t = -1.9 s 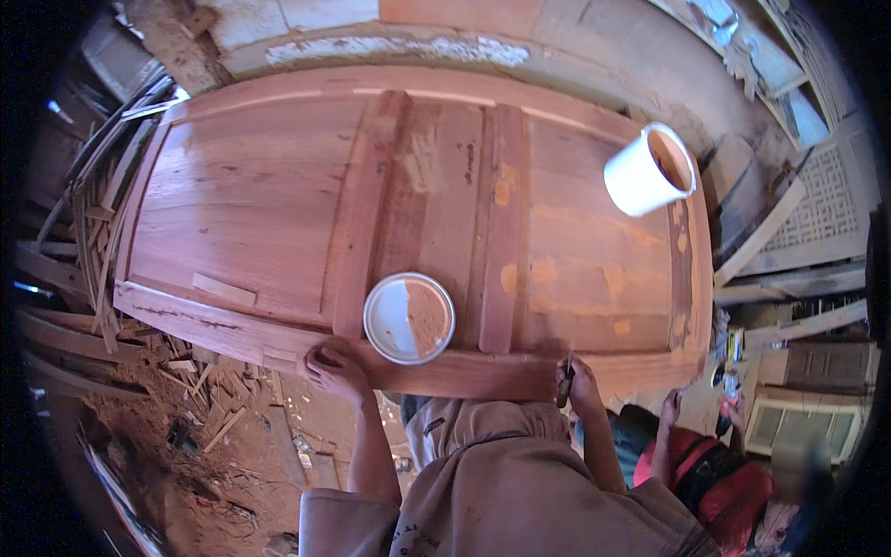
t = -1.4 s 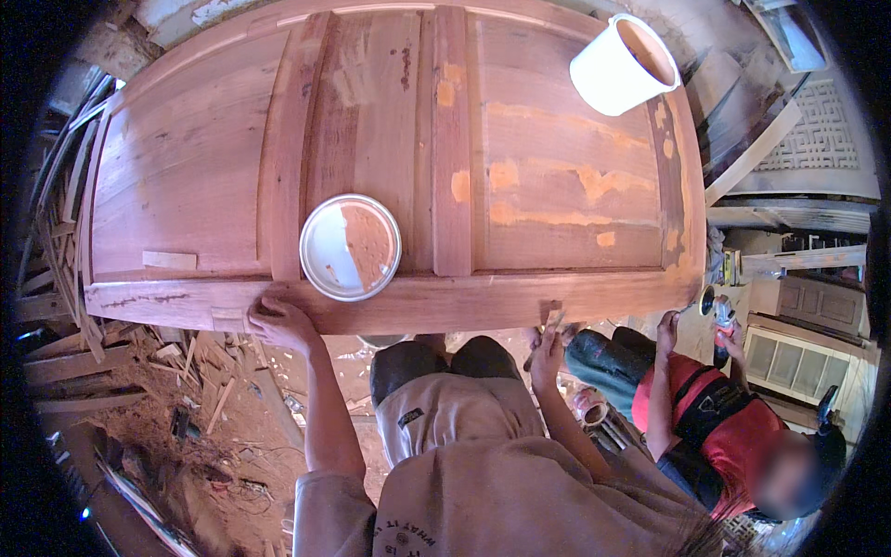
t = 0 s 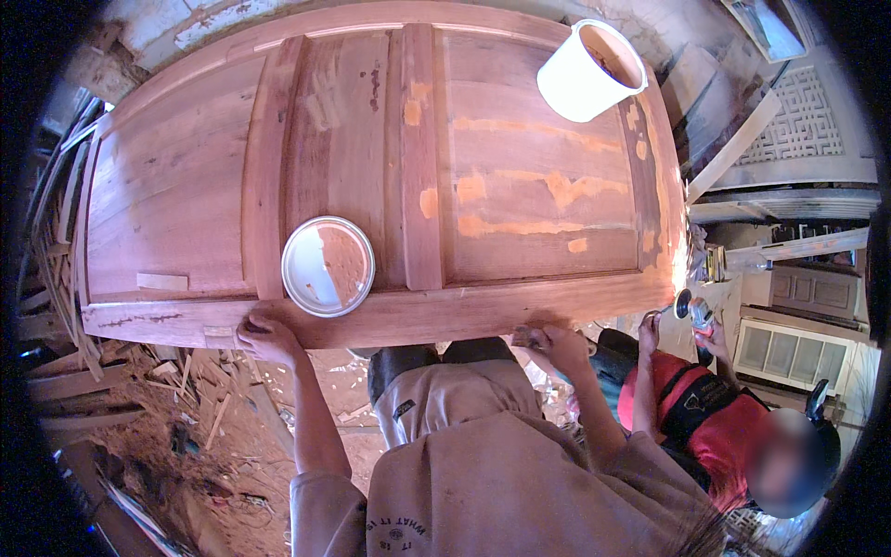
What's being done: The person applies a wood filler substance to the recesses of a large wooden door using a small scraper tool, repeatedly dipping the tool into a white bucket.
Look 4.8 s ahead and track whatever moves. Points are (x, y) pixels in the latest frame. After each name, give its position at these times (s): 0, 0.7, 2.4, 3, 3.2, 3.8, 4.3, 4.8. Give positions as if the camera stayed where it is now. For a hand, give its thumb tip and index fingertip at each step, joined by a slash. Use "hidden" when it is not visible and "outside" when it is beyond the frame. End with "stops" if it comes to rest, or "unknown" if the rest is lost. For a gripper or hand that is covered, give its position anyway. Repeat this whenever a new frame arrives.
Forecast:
small scraper with dark handle: (536, 338) (629, 157) hidden hidden hidden (628, 75) (600, 62) (600, 63)
left hand: (251, 313)/(246, 320) (249, 320)/(245, 324) (251, 332)/(241, 330) (254, 331)/(248, 333) (256, 315)/(251, 318) (251, 320)/(250, 323) stops
right hand: (535, 334)/(546, 337) (631, 160)/(629, 158) (592, 54)/(591, 56) (585, 55)/(585, 57) (604, 59)/(604, 65) (634, 80)/(630, 84) (597, 58)/(591, 56) (607, 66)/(603, 71)

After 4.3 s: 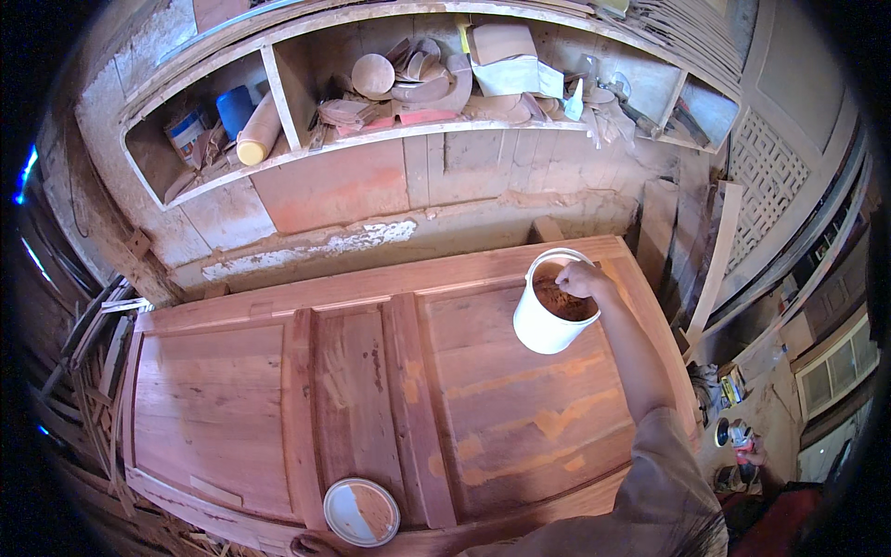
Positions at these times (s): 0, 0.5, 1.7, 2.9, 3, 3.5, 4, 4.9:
small scraper with dark handle: (567, 285) (567, 286) (591, 309) (573, 366) (559, 376) (502, 434) (491, 451) (442, 498)
round white lid with orange filler: (362, 511) (362, 511) (362, 511) (362, 511) (362, 511) (362, 511) (323, 515) (275, 512)
left hand: (301, 539)/(301, 539) (302, 538)/(303, 538) (301, 540)/(298, 540) (304, 540)/(299, 540) (304, 539)/(299, 539) (338, 524)/(326, 526) (300, 524)/(302, 525) (270, 550)/(272, 555)
right hand: (563, 284)/(558, 282) (574, 288)/(572, 292) (597, 308)/(593, 303) (585, 349)/(563, 346) (573, 359)/(548, 354) (514, 415)/(484, 420) (495, 435)/(471, 435) (435, 496)/(432, 484)

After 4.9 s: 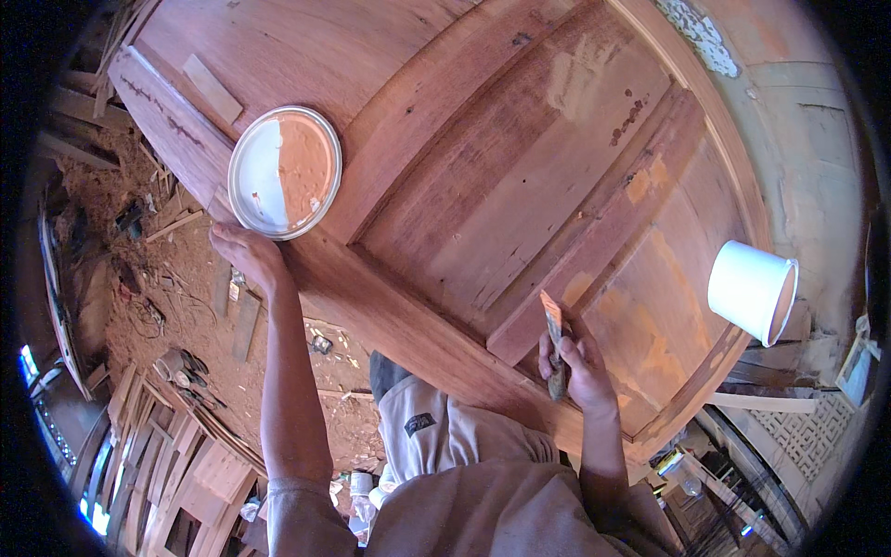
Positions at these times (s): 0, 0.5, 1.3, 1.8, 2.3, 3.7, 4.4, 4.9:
small scraper with dark handle: (557, 343) (502, 315) (516, 297) (521, 274) (536, 262) (516, 300) (529, 282) (545, 262)
left hand: (219, 221)/(218, 223) (227, 225)/(247, 222) (226, 223)/(244, 220) (231, 218)/(243, 219) (230, 215)/(237, 223) (236, 208)/(245, 224) stops
right hand: (564, 340)/(552, 306) (504, 332)/(507, 300) (517, 314)/(516, 282) (522, 293)/(523, 264) (534, 284)/(538, 252) (519, 326)/(511, 294) (529, 307)/(521, 279) (547, 290)/(541, 260)

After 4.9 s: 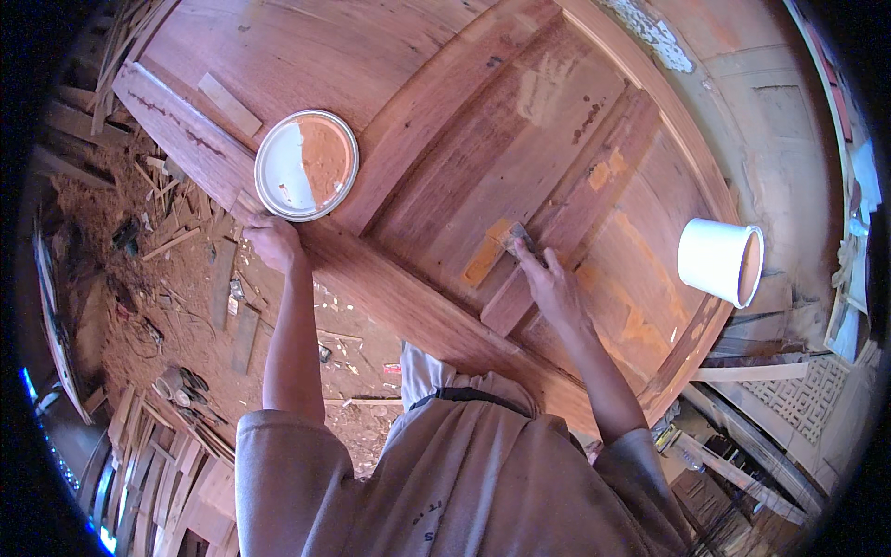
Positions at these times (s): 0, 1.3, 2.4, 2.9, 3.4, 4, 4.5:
small scraper with dark handle: (523, 245) (522, 258) (495, 286) (514, 247) (488, 291) (522, 267) (532, 252)
right hand: (527, 269)/(520, 244) (529, 281)/(526, 252) (505, 308)/(497, 280) (514, 263)/(517, 241) (483, 309)/(489, 281) (525, 281)/(526, 249) (532, 271)/(533, 242)

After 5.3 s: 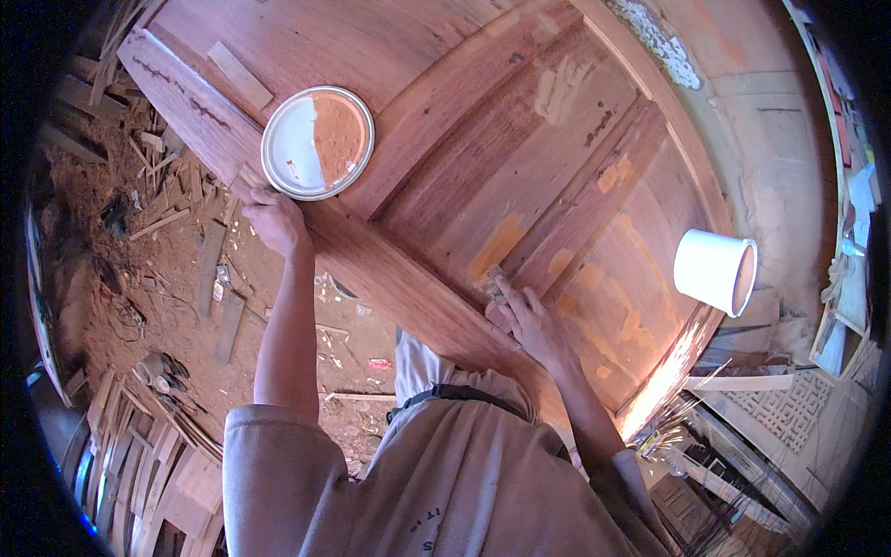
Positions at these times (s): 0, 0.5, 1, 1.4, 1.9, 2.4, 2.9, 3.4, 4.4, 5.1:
small scraper with dark handle: (500, 290) (508, 283) (492, 279) (516, 288) (498, 276) (524, 274) (502, 268) (545, 231) (522, 278) (495, 266)
right hand: (502, 310)/(503, 278) (511, 304)/(508, 274) (481, 295)/(491, 268) (517, 307)/(518, 273) (501, 296)/(493, 266) (536, 291)/(521, 265) (529, 271)/(487, 272) (560, 246)/(532, 231) (524, 293)/(516, 268) (514, 277)/(481, 264)

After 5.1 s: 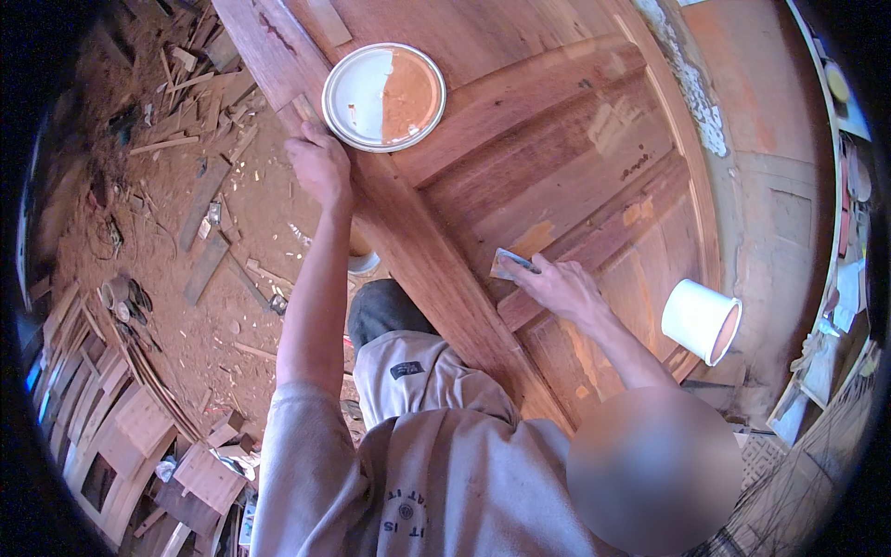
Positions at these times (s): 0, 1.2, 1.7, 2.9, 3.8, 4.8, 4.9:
small scraper with dark handle: (518, 265) (514, 274) (529, 263) (563, 258) (494, 297) (531, 379) (522, 392)
right hand: (533, 280)/(506, 259) (512, 290)/(516, 262) (529, 279)/(534, 250) (562, 269)/(569, 245) (492, 294)/(507, 275) (552, 369)/(525, 357) (546, 381)/(522, 373)

